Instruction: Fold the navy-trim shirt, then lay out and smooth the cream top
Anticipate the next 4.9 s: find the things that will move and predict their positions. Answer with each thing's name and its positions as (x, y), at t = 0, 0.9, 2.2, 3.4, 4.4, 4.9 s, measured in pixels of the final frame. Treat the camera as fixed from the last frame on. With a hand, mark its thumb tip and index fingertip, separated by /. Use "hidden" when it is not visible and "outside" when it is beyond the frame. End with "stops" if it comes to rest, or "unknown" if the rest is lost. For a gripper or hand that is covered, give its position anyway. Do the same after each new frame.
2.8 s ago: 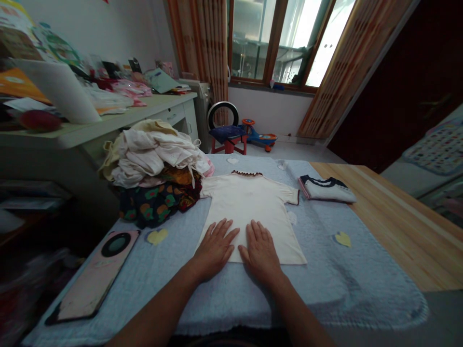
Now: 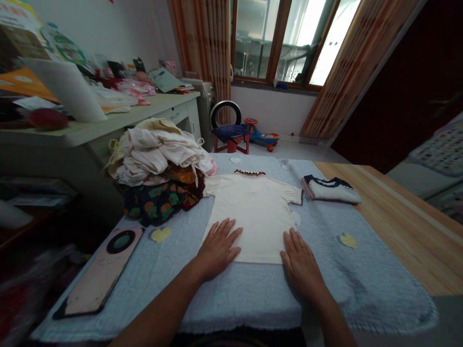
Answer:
left hand: (237, 248)/(242, 231) (238, 247)/(243, 230) (237, 246)/(233, 224) stops
right hand: (284, 252)/(284, 235) (258, 239)/(259, 223) (261, 238)/(259, 223) (274, 248)/(280, 230) (237, 244)/(241, 224) (248, 240)/(257, 221)

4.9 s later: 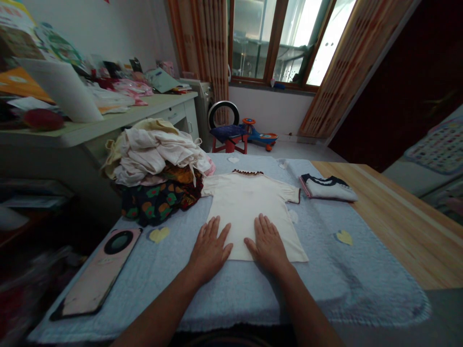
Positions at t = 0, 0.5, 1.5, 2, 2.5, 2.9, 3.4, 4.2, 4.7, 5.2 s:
left hand: (228, 244)/(229, 225) (241, 235)/(247, 223) (242, 238)/(245, 222) unknown
right hand: (246, 239)/(255, 219) (247, 238)/(255, 219) (257, 239)/(264, 221) (268, 240)/(276, 224) (273, 241)/(279, 225) (277, 242)/(280, 226) (248, 239)/(244, 223) (245, 249)/(243, 229) (245, 257)/(243, 235) (250, 232)/(249, 234)

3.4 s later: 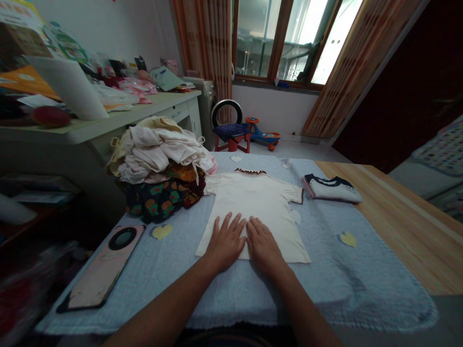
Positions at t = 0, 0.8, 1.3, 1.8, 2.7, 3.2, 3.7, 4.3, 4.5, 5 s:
left hand: (243, 237)/(247, 221) (242, 236)/(247, 222) (242, 235)/(246, 222) (242, 236)/(246, 222) (241, 235)/(246, 222) (241, 236)/(246, 222) (241, 236)/(246, 222) (241, 236)/(246, 222) (241, 236)/(246, 222) (245, 244)/(257, 242)
right hand: (250, 238)/(246, 223) (247, 248)/(245, 228) (247, 256)/(245, 234) (252, 231)/(251, 234) (250, 236)/(247, 224) (248, 242)/(249, 224) (258, 243)/(262, 225) (273, 243)/(277, 226) (274, 243)/(279, 226) (279, 242)/(280, 226)

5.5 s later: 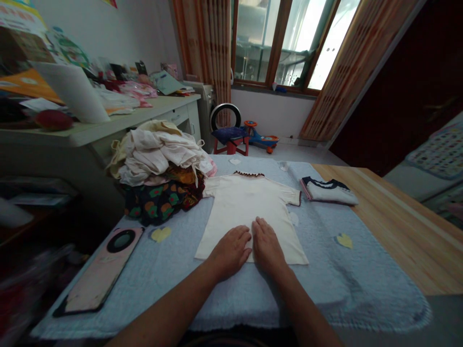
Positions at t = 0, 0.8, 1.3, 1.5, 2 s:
left hand: (248, 250)/(253, 238) (247, 237)/(249, 222) (245, 237)/(242, 219) (240, 236)/(237, 218) (226, 232)/(227, 216)

